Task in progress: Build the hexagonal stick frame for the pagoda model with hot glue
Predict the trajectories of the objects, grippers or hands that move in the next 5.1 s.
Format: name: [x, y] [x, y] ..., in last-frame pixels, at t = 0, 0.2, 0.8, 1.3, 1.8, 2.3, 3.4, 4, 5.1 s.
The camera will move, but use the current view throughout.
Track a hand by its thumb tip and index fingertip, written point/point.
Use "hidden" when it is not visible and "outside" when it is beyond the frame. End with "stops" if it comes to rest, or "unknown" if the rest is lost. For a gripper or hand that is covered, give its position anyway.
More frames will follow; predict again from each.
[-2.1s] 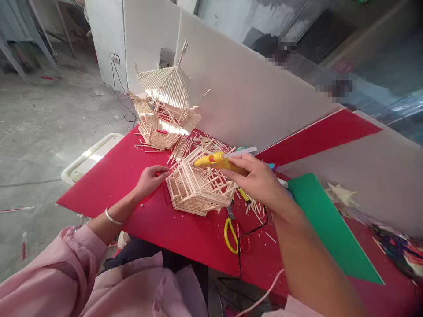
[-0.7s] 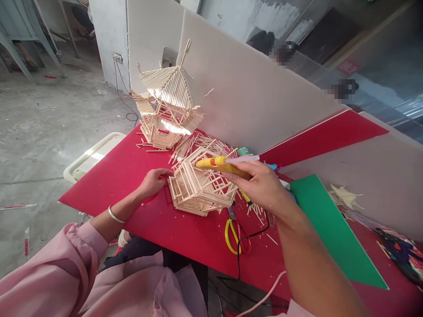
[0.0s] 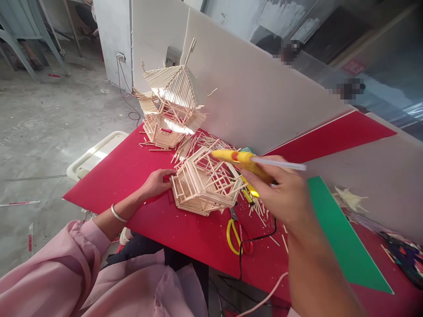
yellow hot glue gun: [242, 161] [269, 206] [214, 241] [200, 236] [223, 244] [232, 252] [208, 250] [199, 233] [201, 235]
hexagonal stick frame: [206, 183] [204, 182] [226, 198] [220, 192] [220, 193] [212, 186] stops
left hand: [173, 182]/[178, 174] [172, 184]/[178, 175] [186, 205]/[190, 201] [177, 192]/[180, 192] [182, 182]/[186, 184] [188, 219]/[187, 223] [179, 221]/[162, 232] [168, 196]/[168, 200] [181, 190]/[186, 171]
right hand: [244, 169]/[240, 160] [263, 217]/[269, 200] [219, 256]/[223, 239] [207, 250]/[210, 230] [222, 255]/[225, 246] [230, 267]/[230, 261] [209, 265]/[212, 253] [200, 248]/[206, 234] [205, 252]/[210, 235]

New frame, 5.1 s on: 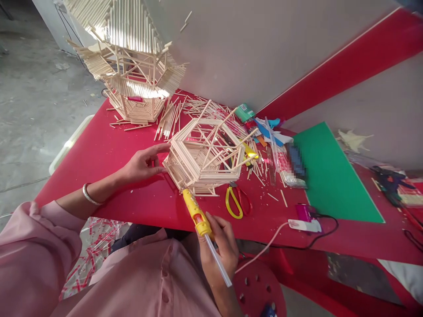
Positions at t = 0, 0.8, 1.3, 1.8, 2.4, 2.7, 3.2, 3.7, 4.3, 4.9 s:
yellow hot glue gun: [196, 214] [195, 216] [197, 214] [212, 221] [198, 208] [195, 211] [200, 220] [216, 215] [207, 202] [221, 173]
hexagonal stick frame: [205, 157] [207, 155] [201, 154] [201, 154] [201, 154] [201, 154] [200, 153] [196, 148] [195, 148] [203, 144]
left hand: [168, 172]/[170, 148] [169, 178]/[173, 163] [165, 176]/[172, 165] [166, 181]/[177, 176] [161, 166]/[164, 163] [162, 167]/[168, 160] [162, 163]/[167, 162] [163, 170]/[169, 168] [163, 163]/[168, 160] [175, 161]/[178, 157]
right hand: [203, 229]/[206, 213] [208, 229]/[207, 215] [209, 228]/[210, 211] [218, 236]/[220, 218] [201, 225]/[206, 208] [197, 225]/[203, 206] [204, 232]/[208, 215] [216, 226]/[221, 212] [207, 214]/[210, 203] [221, 180]/[220, 175]

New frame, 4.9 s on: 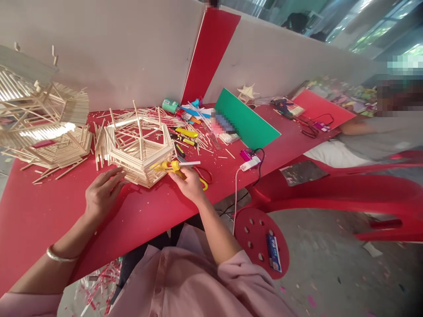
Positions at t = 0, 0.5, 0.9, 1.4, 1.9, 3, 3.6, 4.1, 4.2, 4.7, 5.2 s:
yellow hot glue gun: [169, 166] [169, 172] [170, 168] [170, 170] [171, 171] [170, 172] [177, 171] [190, 165] [189, 166] [180, 168] [196, 169]
right hand: [171, 172]/[170, 168] [172, 178]/[171, 175] [173, 174]/[172, 173] [173, 176]/[172, 175] [175, 178]/[173, 176] [172, 178]/[172, 175] [179, 177]/[178, 173] [193, 171]/[193, 167] [192, 172]/[193, 168] [182, 174]/[182, 169] [199, 174]/[198, 174]

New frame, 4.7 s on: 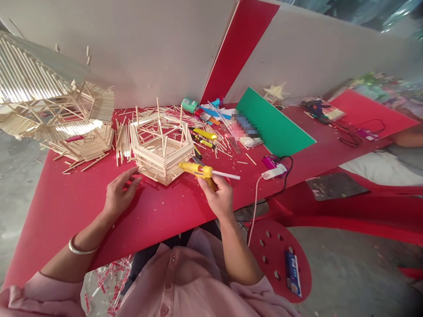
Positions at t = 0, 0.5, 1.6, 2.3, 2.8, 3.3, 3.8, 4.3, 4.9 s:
yellow hot glue gun: [198, 171] [214, 173] [195, 180] [185, 190] [201, 182] [222, 167] [196, 143] [222, 146] [203, 185]
left hand: [140, 178]/[139, 169] [140, 179]/[140, 170] [145, 180]/[141, 163] [147, 182]/[143, 163] [148, 183]/[143, 164] [148, 183]/[144, 165] [148, 185]/[146, 167] [148, 185]/[147, 168] [137, 180]/[142, 169]
right hand: [200, 178]/[200, 172] [218, 179]/[215, 178] [199, 187]/[197, 187] [192, 198]/[190, 187] [201, 192]/[203, 184] [218, 178]/[220, 173] [198, 148]/[201, 140] [222, 157]/[226, 154] [208, 187]/[201, 185]

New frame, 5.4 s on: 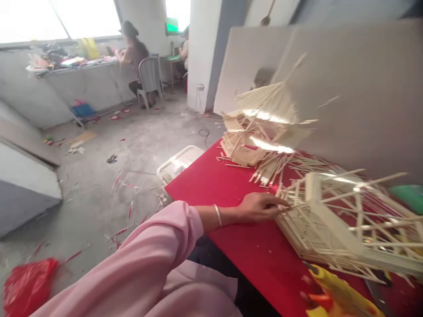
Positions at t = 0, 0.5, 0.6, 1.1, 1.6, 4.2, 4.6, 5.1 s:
yellow hot glue gun: [342, 292] [317, 275] [316, 276] [380, 316] [304, 237] hidden [305, 274] [299, 266]
hexagonal stick frame: [347, 225] [339, 218] [330, 216] [326, 212] [329, 211] [331, 213] [340, 216] [340, 215]
left hand: [273, 207]/[282, 204] [279, 211]/[287, 210] [275, 207]/[285, 211] [272, 204]/[267, 217] [270, 197]/[274, 194] [274, 225]/[287, 228] [265, 209]/[287, 217] [261, 208]/[286, 213]

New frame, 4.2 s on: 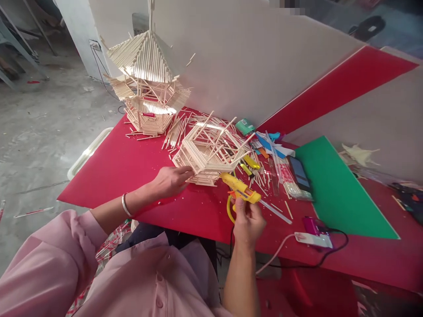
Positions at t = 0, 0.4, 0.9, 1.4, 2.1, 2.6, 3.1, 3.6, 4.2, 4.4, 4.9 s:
yellow hot glue gun: hidden [204, 202] [202, 199] [214, 203] [210, 205] [219, 212] [229, 206] [241, 199] [241, 194] [243, 192] [246, 191]
left hand: [185, 179]/[193, 176] [177, 170]/[191, 169] [175, 170]/[190, 166] [177, 170]/[190, 166] [178, 171]/[190, 167] [177, 170]/[189, 167] [178, 170]/[189, 168] [179, 172]/[190, 169] [183, 177]/[194, 172] stops

